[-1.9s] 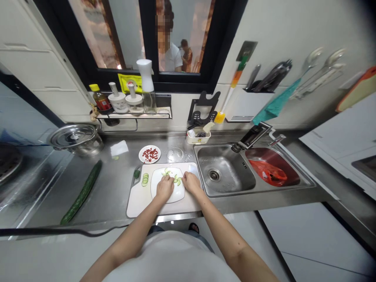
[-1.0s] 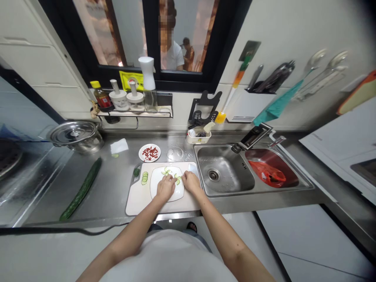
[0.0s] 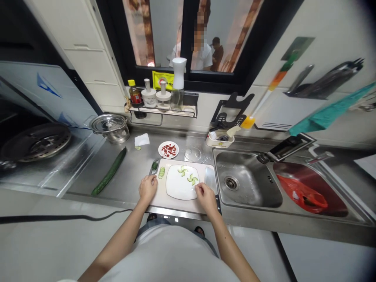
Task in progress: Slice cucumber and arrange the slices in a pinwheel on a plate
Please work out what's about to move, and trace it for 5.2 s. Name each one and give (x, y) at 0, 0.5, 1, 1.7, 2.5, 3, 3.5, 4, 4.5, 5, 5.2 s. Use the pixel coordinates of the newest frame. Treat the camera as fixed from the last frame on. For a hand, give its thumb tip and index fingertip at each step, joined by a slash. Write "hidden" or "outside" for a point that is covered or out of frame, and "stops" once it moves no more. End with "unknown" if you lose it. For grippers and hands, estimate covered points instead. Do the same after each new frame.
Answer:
thin cucumber slice: hidden hidden hidden hidden hidden (164, 167) (162, 164) (180, 176) (180, 181) (183, 177) (182, 175)
left hand: (155, 179)/(156, 177) (160, 176)/(158, 174) (158, 175)/(159, 175) (158, 175)/(158, 176) (162, 167)/(161, 167) (162, 167)/(162, 167) (160, 164)/(160, 163) (179, 178)/(177, 176) (182, 179)/(179, 177) (179, 174)/(181, 177) (181, 175)/(182, 174)
right hand: (198, 186)/(196, 190) (198, 189)/(196, 193) (197, 189)/(195, 193) (197, 191)/(196, 195) (196, 191)/(195, 195) (196, 189)/(195, 194) (193, 185)/(192, 190) (185, 180)/(182, 177) (185, 182)/(183, 184) (186, 177)/(184, 178) (186, 178)/(184, 178)

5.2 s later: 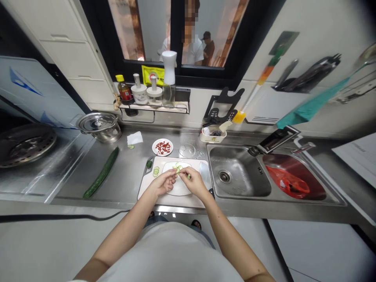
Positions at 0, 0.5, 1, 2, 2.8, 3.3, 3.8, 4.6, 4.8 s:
thin cucumber slice: (177, 172) (178, 170) (179, 170) (178, 183) (178, 186) (177, 187) (178, 183) stops
left hand: (176, 172)/(177, 170) (178, 170)/(174, 164) (179, 171)/(176, 161) (176, 183)/(177, 179) (174, 184)/(177, 182) stops
right hand: (181, 174)/(179, 174) (180, 173)/(178, 174) (181, 172)/(180, 175) (181, 185)/(179, 188) (180, 187)/(179, 188) stops

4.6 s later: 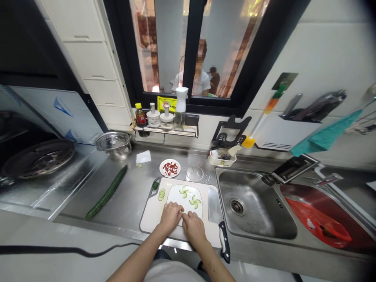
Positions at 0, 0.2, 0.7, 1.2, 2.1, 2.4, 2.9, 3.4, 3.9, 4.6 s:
thin cucumber slice: hidden hidden hidden hidden (164, 186) (164, 187) (173, 189) (178, 196) (181, 190) (178, 189)
left hand: (181, 213)/(183, 212) (180, 212)/(183, 212) (164, 195)/(167, 193) (162, 190)/(161, 190) (161, 186)/(163, 183) (163, 185)/(164, 181) (173, 187)/(171, 180) (180, 193)/(178, 185) (176, 185)/(175, 189) (179, 189)/(177, 181)
right hand: (186, 218)/(182, 217) (185, 218)/(182, 217) (186, 219)/(183, 218) (184, 218)/(183, 220) (185, 217)/(183, 217) (186, 214)/(183, 210) (183, 190)/(181, 185) (180, 193)/(178, 195) (184, 189)/(181, 190) (183, 191)/(180, 192)

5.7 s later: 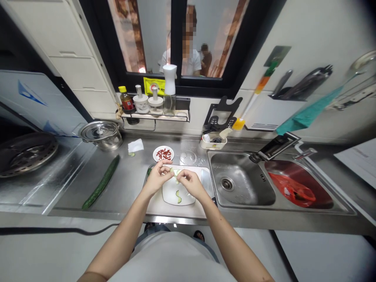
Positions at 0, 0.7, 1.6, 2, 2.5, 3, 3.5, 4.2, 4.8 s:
thin cucumber slice: (175, 173) (176, 174) (178, 195) stops
left hand: (175, 172)/(172, 163) (174, 177)/(173, 174) (174, 195)/(175, 196) (174, 195)/(175, 196) (175, 197)/(174, 196) (176, 198)/(177, 198) (177, 199)/(179, 199) (178, 200)/(178, 199) (154, 176)/(156, 178)
right hand: (179, 177)/(178, 180) (180, 175)/(180, 176) (182, 192)/(180, 194) (182, 193)/(180, 194) (182, 193)/(181, 194) (183, 193)/(182, 193) (185, 195)/(184, 196) (187, 195)/(185, 192) (186, 193)/(185, 188)

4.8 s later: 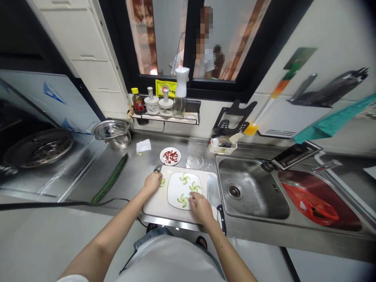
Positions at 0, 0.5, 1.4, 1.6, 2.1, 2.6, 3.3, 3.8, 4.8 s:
thin cucumber slice: (162, 181) (162, 181) (163, 177) (161, 175) (171, 181) (178, 194) (180, 193) (180, 192) (175, 186)
left hand: (160, 177)/(161, 179) (161, 179)/(161, 180) (160, 176)/(163, 175) (160, 174)/(162, 172) (170, 181)/(171, 176) (177, 197)/(179, 191) (177, 187)/(175, 188) (178, 189)/(178, 188) (177, 184)/(174, 176)
right hand: (192, 198)/(190, 193) (193, 197)/(191, 193) (194, 197)/(192, 193) (195, 197)/(193, 193) (188, 190)/(186, 184) (181, 197)/(179, 196) (184, 192)/(181, 194) (184, 192)/(181, 192) (179, 189)/(178, 191)

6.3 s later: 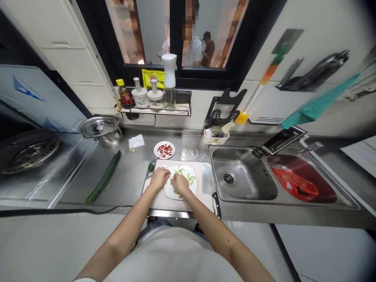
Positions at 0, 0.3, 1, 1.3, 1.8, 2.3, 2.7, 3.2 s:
left hand: (169, 174)/(170, 174) (169, 175)/(170, 174) (169, 175)/(171, 174) (169, 175)/(171, 174) (167, 175)/(168, 173) (159, 181)/(159, 178) (157, 180)/(158, 178) (157, 178)/(156, 176)
right hand: (174, 178)/(174, 179) (174, 179)/(174, 180) (173, 180)/(172, 180) (174, 181)/(173, 181) (181, 183)/(178, 181) (196, 187)/(193, 188) (196, 187)/(192, 188) (193, 186)/(190, 188)

